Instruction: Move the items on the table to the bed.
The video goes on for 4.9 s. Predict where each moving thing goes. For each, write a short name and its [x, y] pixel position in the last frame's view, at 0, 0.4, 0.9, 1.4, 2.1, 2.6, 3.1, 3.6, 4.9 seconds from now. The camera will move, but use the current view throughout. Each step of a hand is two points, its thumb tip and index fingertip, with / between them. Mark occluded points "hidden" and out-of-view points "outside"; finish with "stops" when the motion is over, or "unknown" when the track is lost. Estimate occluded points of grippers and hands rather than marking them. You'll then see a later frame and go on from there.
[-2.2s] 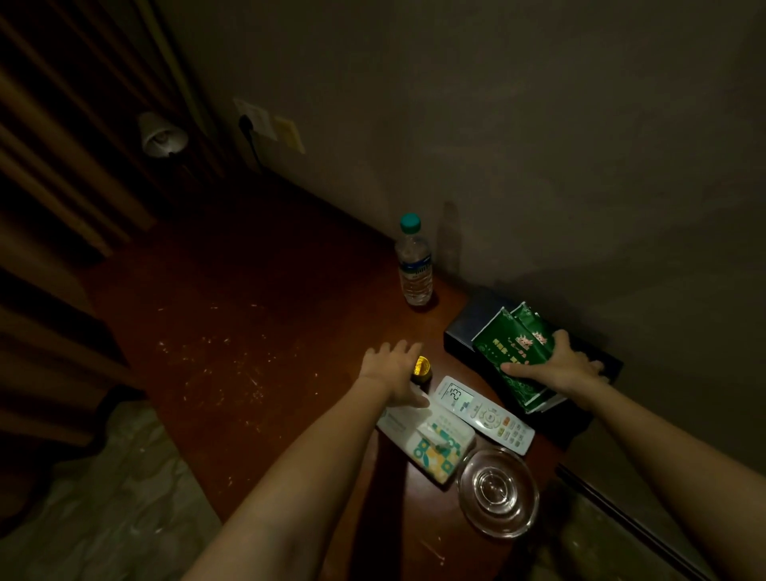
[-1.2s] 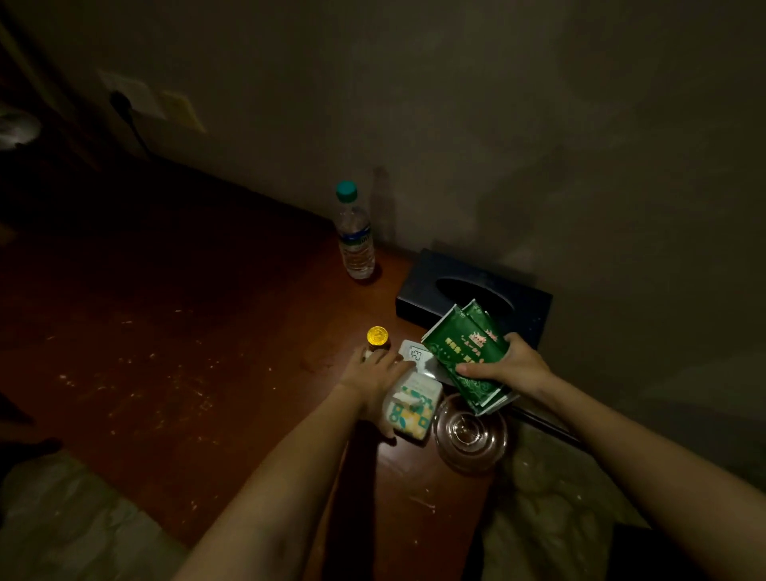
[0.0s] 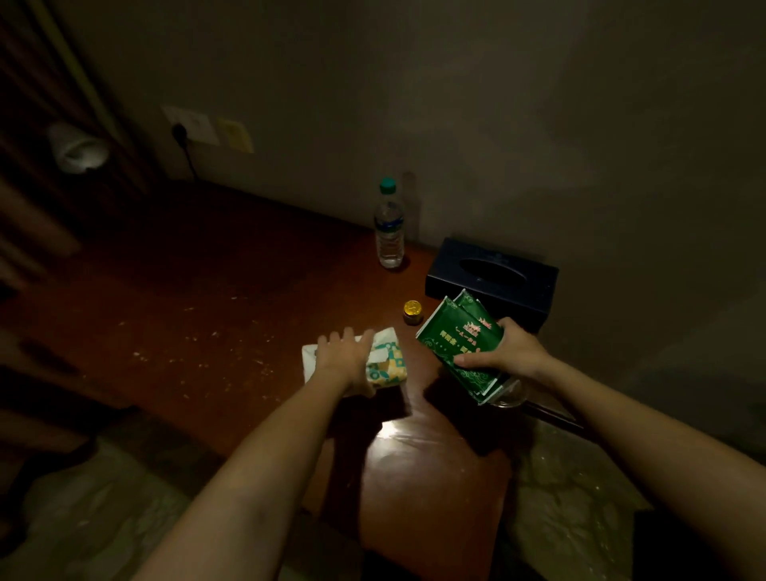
stack of green sachets: [464, 344] [374, 379] outside hidden hidden hidden hidden hidden hidden
patterned soft tissue pack: [359, 363] [237, 460] outside hidden hidden hidden hidden hidden hidden
left hand: [374, 391]/[370, 326] [281, 477]/[227, 404] outside unknown
right hand: [455, 362]/[483, 332] [376, 421]/[387, 358] outside unknown

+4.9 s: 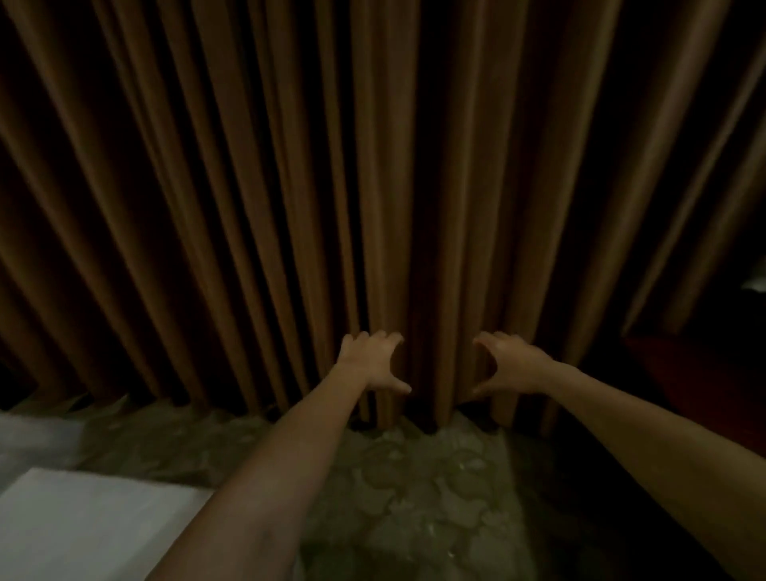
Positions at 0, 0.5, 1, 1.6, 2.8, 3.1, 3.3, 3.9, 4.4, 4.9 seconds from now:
left hand: [414, 389]/[401, 334] [720, 391]/[725, 348] outside outside unknown
right hand: [467, 392]/[469, 341] outside outside unknown

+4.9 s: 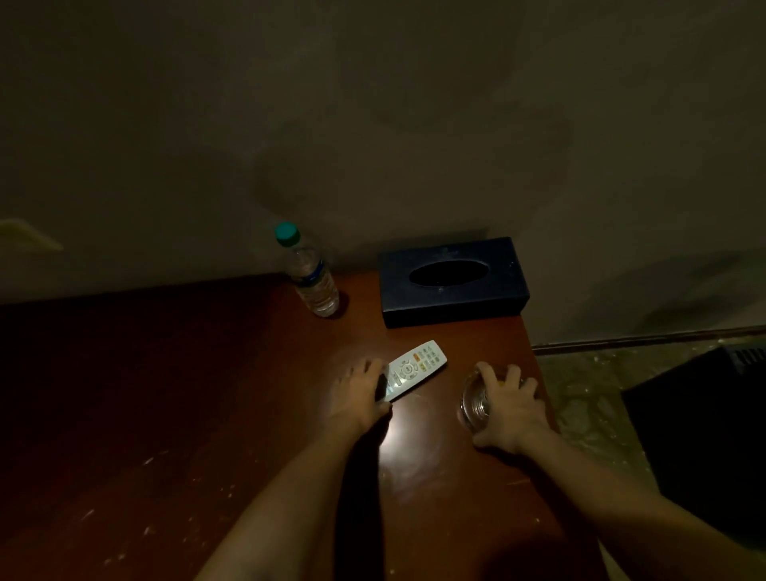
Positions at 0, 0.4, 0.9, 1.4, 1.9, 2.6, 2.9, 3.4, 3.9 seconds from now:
white remote control: [407, 370] [368, 378] [357, 365] [355, 361] [412, 416] outside hidden hidden hidden
round glass ashtray: [485, 405] [428, 389] [426, 382] [444, 396] [531, 464] hidden hidden hidden hidden
left hand: [389, 399]/[385, 363] [358, 405]/[345, 366] [352, 390]/[340, 361] [351, 389]/[336, 356] [402, 455]/[394, 412] outside unknown
right hand: [472, 441]/[478, 362] [415, 424]/[419, 348] [417, 421]/[414, 347] [428, 434]/[430, 351] [507, 520]/[518, 406] unknown

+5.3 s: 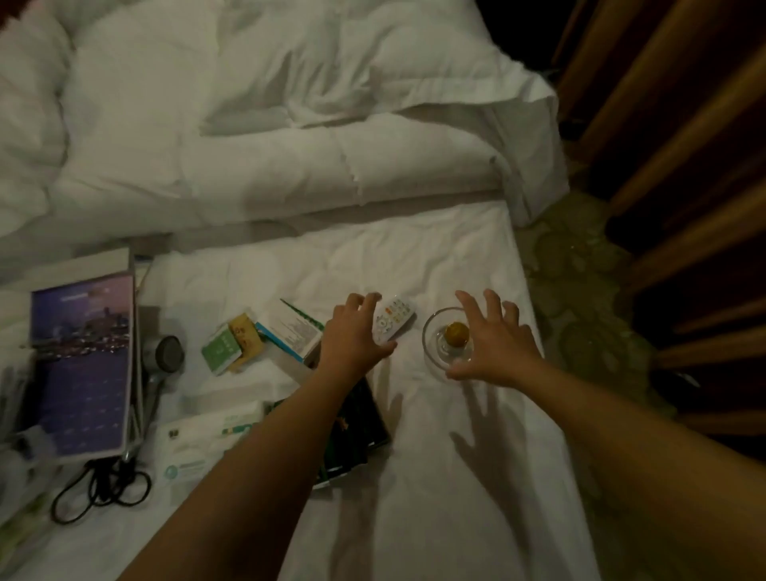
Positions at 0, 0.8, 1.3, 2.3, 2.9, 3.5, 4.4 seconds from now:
left hand: [397, 341]/[379, 294] outside unknown
right hand: [443, 370]/[458, 287] outside unknown

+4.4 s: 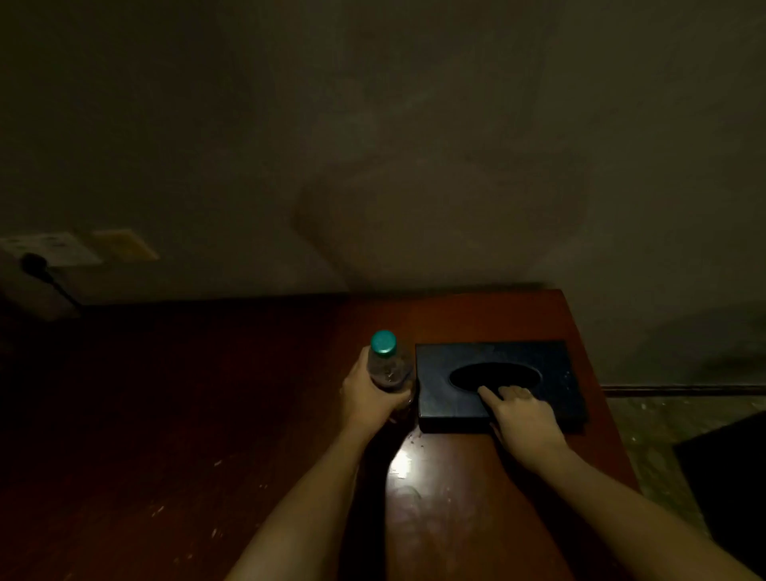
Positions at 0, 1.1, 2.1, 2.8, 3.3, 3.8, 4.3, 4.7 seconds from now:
water bottle with teal cap: [389, 373] outside outside hidden hidden hidden hidden hidden
dark blue tissue box: [498, 383] outside outside hidden hidden hidden hidden hidden
left hand: [414, 392]/[389, 353] outside outside unknown
right hand: [491, 412]/[479, 376] outside outside unknown

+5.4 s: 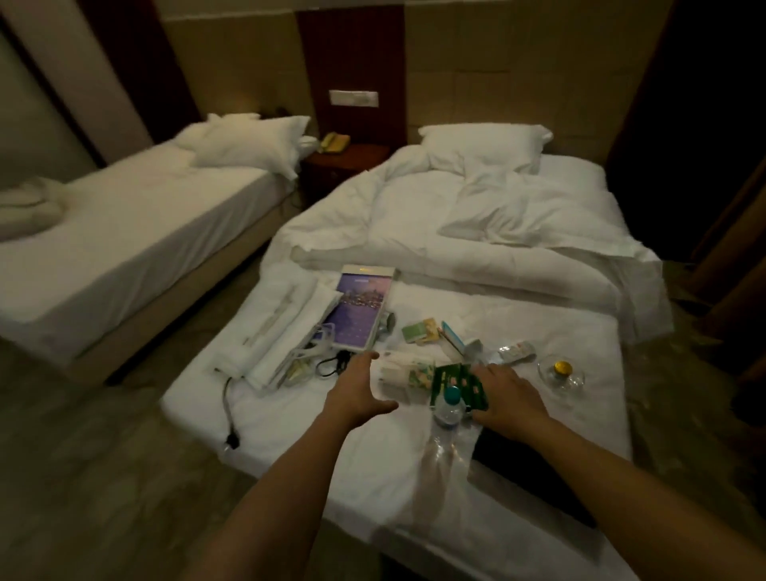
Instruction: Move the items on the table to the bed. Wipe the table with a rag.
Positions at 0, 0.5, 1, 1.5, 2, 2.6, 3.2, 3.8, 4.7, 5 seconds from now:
left hand: [402, 404]/[378, 355] [150, 564]/[86, 526] outside unknown
right hand: [463, 409]/[468, 367] [240, 466]/[228, 410] outside outside outside outside outside outside unknown

